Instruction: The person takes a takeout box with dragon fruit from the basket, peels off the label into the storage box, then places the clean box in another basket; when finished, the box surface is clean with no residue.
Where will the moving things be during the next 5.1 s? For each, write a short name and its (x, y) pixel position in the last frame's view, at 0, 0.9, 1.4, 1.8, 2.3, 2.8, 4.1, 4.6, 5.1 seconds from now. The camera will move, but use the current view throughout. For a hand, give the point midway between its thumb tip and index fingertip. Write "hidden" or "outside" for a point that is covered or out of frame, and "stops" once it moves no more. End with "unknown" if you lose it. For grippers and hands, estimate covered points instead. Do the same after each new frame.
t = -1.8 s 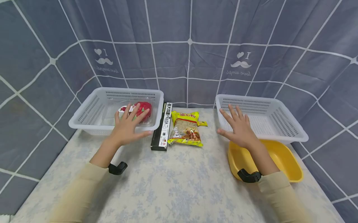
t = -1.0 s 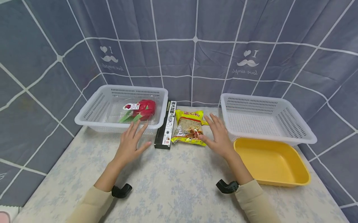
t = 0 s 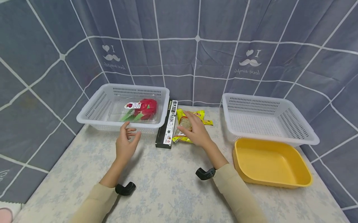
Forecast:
white and red fruit label sticker: (133, 105) (133, 105) (133, 105) (133, 105) (132, 105) (133, 105) (126, 103) stops
right hand: (178, 118) (163, 106) (151, 100) (146, 99) (147, 97) (147, 97) (145, 102) (141, 103) (140, 104)

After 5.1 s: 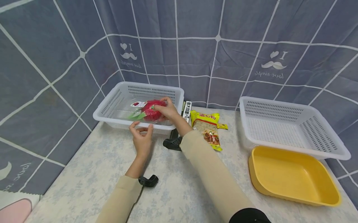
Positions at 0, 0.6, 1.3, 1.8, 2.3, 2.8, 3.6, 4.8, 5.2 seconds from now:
clear takeout box with dragon fruit: (143, 110) (142, 110) (144, 109) (147, 105) (150, 102) (157, 100) (174, 105) (198, 130) (203, 139)
white and red fruit label sticker: (139, 104) (140, 104) (142, 101) (144, 97) (147, 94) (155, 93) (171, 97) (196, 124) (202, 134)
right hand: (155, 104) (155, 105) (159, 102) (164, 99) (170, 97) (181, 98) (203, 105) (232, 133) (238, 143)

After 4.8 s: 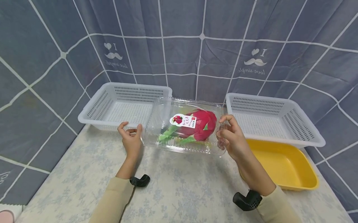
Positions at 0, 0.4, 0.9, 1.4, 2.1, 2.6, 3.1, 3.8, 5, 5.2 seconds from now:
clear takeout box with dragon fruit: (185, 126) (190, 135) (194, 148) (193, 162) (190, 168) stops
white and red fruit label sticker: (183, 121) (189, 131) (194, 145) (193, 159) (190, 164) stops
left hand: (131, 124) (131, 123) (132, 124) (132, 124) (132, 123) (132, 123) (132, 124) (162, 156) (163, 160) (163, 160)
right hand: (218, 128) (224, 137) (228, 152) (226, 163) (220, 170) (219, 170) (218, 169) (217, 166) (194, 163) (192, 163)

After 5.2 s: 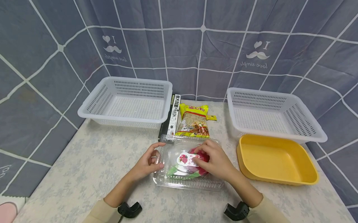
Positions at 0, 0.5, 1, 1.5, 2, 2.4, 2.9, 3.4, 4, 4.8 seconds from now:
white and red fruit label sticker: (187, 159) (188, 159) (187, 160) (187, 159) (188, 159) (199, 150) (222, 143) (248, 147) (268, 155) (266, 162)
right hand: (192, 158) (191, 159) (192, 158) (193, 156) (194, 157) (205, 152) (228, 148) (255, 153) (276, 162) (274, 165)

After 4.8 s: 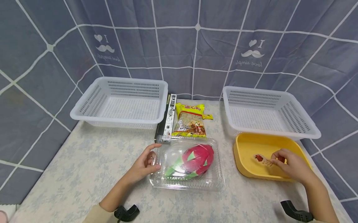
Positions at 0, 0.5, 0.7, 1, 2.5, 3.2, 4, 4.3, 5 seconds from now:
clear takeout box with dragon fruit: (186, 163) (187, 162) (187, 163) (187, 163) (186, 163) (187, 164) (188, 165) (188, 166) (195, 152)
left hand: (159, 156) (159, 156) (159, 156) (159, 156) (160, 157) (160, 161) (159, 165) (158, 166) (164, 154)
right hand: (270, 163) (267, 159) (267, 158) (266, 157) (277, 146) (287, 135) (289, 129) (286, 131) (286, 131)

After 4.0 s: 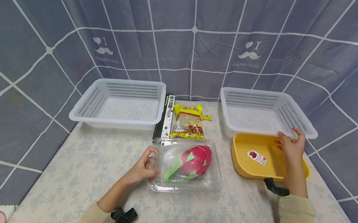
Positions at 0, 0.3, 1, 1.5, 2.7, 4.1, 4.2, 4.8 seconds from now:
clear takeout box with dragon fruit: (185, 165) (185, 166) (192, 152) (201, 139) (235, 110) (264, 105) (264, 105) (261, 110)
left hand: (156, 165) (156, 166) (161, 154) (169, 139) (203, 105) (240, 96) (242, 96) (246, 101)

